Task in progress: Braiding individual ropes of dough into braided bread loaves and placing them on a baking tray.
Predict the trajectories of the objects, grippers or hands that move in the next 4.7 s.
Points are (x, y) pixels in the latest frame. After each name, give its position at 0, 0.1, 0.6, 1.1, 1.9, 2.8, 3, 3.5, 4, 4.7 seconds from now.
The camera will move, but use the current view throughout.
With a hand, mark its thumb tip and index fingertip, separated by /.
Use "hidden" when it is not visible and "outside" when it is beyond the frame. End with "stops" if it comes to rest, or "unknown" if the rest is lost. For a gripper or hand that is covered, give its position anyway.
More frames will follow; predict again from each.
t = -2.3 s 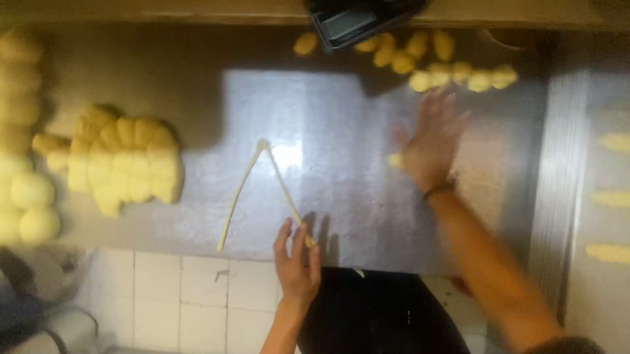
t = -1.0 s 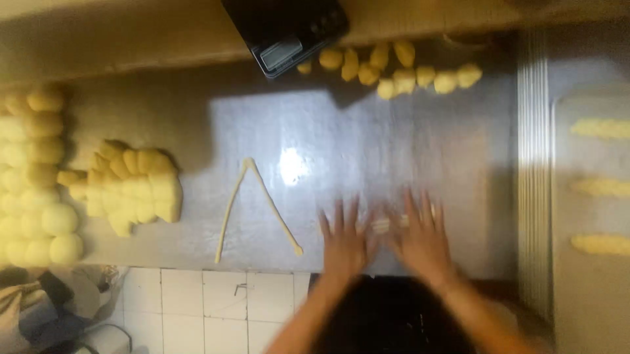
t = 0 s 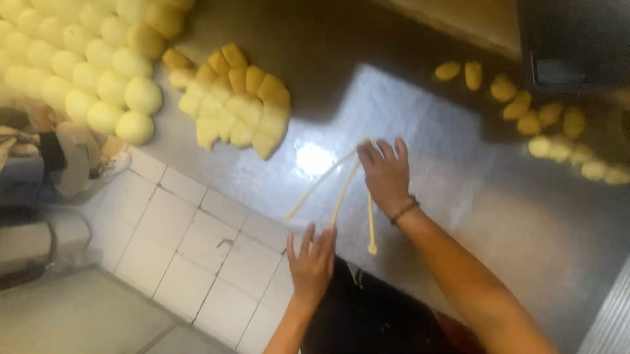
dough rope: hidden hidden (448, 119) (506, 214) (482, 271) (447, 192) (421, 184) stops
dough rope: (503, 89) (503, 89) (503, 89) (503, 89) (503, 89) (503, 89) (503, 89) (502, 114) (509, 264) (502, 272)
left hand: (328, 243)/(328, 226) (327, 254)/(324, 236) (304, 237)/(294, 219) (448, 223)/(459, 202) (489, 260)/(496, 228) (414, 228)/(417, 201) (394, 228)/(401, 212) (411, 212)/(411, 184) (471, 242)/(475, 214) (503, 240)/(506, 216)
right hand: (371, 161)/(360, 148) (379, 155)/(366, 133) (455, 114)/(458, 103) (535, 164)/(585, 147) (520, 262)/(526, 233) (489, 179)/(484, 168) (465, 178)/(456, 162) (512, 112)/(520, 112) (499, 235)/(540, 217) (546, 268)/(566, 249)

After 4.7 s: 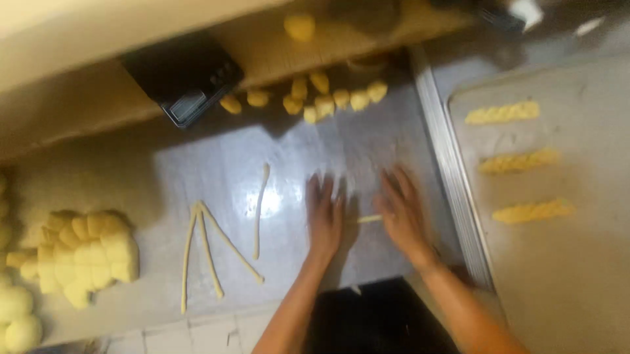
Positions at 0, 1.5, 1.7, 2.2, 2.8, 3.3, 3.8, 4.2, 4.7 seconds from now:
dough rope: (368, 219) (293, 201) stops
dough rope: (230, 103) (230, 103) (230, 103) (256, 138) (390, 205) (387, 190) (365, 189) (371, 178) (250, 200)
left hand: (339, 200)/(329, 180) (332, 258)/(319, 234) (311, 266)/(307, 246) (273, 263)/(258, 244) (317, 236)/(309, 215) (365, 194)/(376, 163) (359, 199)/(340, 169) (356, 176)/(339, 143) (289, 249)/(286, 246)
right hand: (377, 200)/(382, 173) (273, 170)/(256, 163) (275, 144)/(262, 141) (263, 134)/(263, 118) (361, 232)/(376, 196) (390, 177)/(395, 140) (379, 176)/(376, 155) (379, 159)/(381, 133) (311, 154)/(303, 151)

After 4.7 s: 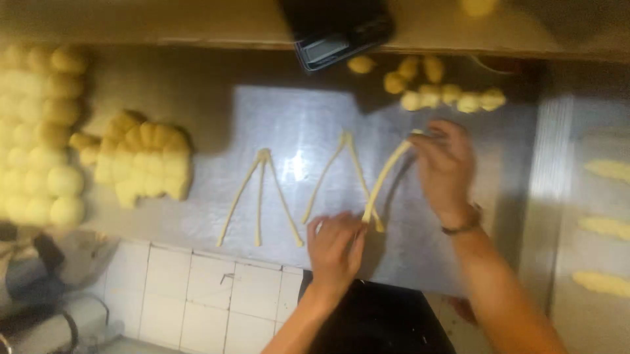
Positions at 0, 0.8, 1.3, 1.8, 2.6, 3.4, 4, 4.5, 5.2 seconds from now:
dough rope: (236, 198) (240, 192) (216, 176) hidden hidden hidden hidden hidden hidden
dough rope: (282, 199) (282, 199) (246, 195) hidden hidden hidden hidden hidden hidden
dough rope: (384, 173) (341, 183) stops
braided dough loaf: hidden hidden hidden (271, 161) (271, 165) (274, 169) (273, 172) stops
left hand: (362, 230)/(363, 227) (231, 245)/(228, 229) (177, 177)/(176, 170) (246, 204)/(247, 182) (245, 217)/(246, 191) (227, 208)/(224, 187) (232, 200)/(231, 192) (224, 188)/(226, 186) (227, 199)/(227, 199)
right hand: (416, 143)/(410, 137) (324, 178)/(331, 175) (230, 206)/(247, 185) (313, 167)/(314, 165) (286, 175)/(293, 173) (266, 191)/(273, 186) (267, 193)/(272, 189) (248, 204)/(255, 191) (244, 216)/(236, 201)

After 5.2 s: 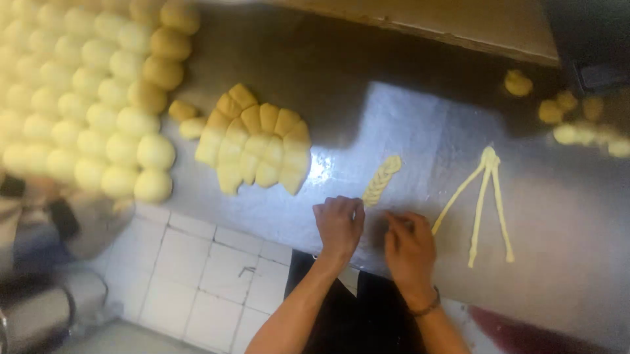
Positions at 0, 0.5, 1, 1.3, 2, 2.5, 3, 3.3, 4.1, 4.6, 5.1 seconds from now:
braided dough loaf: (380, 182) (377, 180) (354, 187) (396, 199) outside outside stops
braided dough loaf: hidden hidden hidden hidden hidden hidden hidden hidden (496, 159) (487, 168) (489, 170)
left hand: (358, 206)/(358, 206) (372, 224)/(376, 205) (364, 213)/(357, 207) (388, 214)/(374, 195) outside outside (445, 256)/(427, 239) (423, 194)/(416, 189) (425, 161)/(427, 150) (500, 209)/(498, 193) (443, 161)/(446, 152)
right hand: (392, 230)/(388, 213) (446, 223)/(441, 206) (377, 177)/(380, 166) (478, 226)/(473, 207) outside outside (526, 286)/(546, 272) (514, 236)/(522, 228) (513, 179)/(536, 173) (529, 199)/(539, 196) (460, 195)/(473, 187)

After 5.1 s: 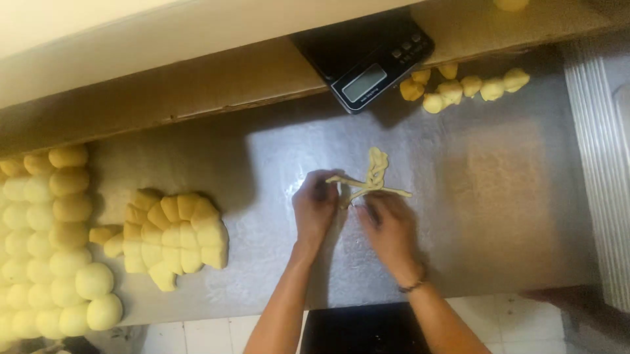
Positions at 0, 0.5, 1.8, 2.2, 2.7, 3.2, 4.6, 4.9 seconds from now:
braided dough loaf: (375, 174) (375, 175) (370, 180) (371, 181) (373, 187) (472, 169) outside outside
small dough piece: (411, 89) (411, 89) (411, 89) (411, 89) (411, 89) (411, 89) (411, 89) (395, 105)
left hand: (332, 184)/(332, 174) (354, 219)/(348, 202) (367, 225)/(365, 219) (363, 217)/(361, 218) (366, 220)/(364, 216) (451, 182)/(437, 158) (455, 159)/(456, 153) (405, 104)/(395, 100)
right hand: (360, 208)/(367, 197) (379, 205)/(384, 200) (373, 222)/(366, 209) (394, 217)/(380, 209) (389, 157)/(368, 152) (525, 165)/(513, 139) (625, 132)/(619, 117) (436, 98)/(442, 87)

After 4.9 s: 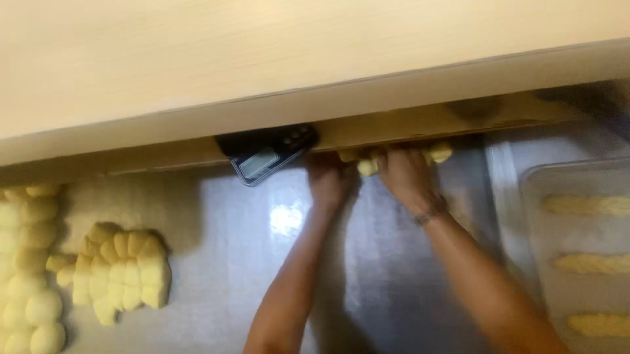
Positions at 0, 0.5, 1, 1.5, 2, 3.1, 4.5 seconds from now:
small dough piece: hidden (363, 247) (348, 289) (352, 243) (348, 293) (212, 309) (228, 298)
small dough piece: (346, 156) (262, 218) (262, 218) (262, 218) (262, 218) (262, 218) (334, 256)
left hand: (351, 159)/(342, 154) (252, 243)/(242, 220) (271, 270)/(266, 247) (326, 245)/(337, 222) (346, 285)/(332, 253) outside (310, 269)/(296, 231)
right hand: (376, 156)/(383, 146) (363, 263)/(369, 231) (310, 286)/(341, 253) (367, 251)/(364, 222) (357, 275)/(358, 244) (235, 267)/(231, 266) (317, 202)/(326, 175)

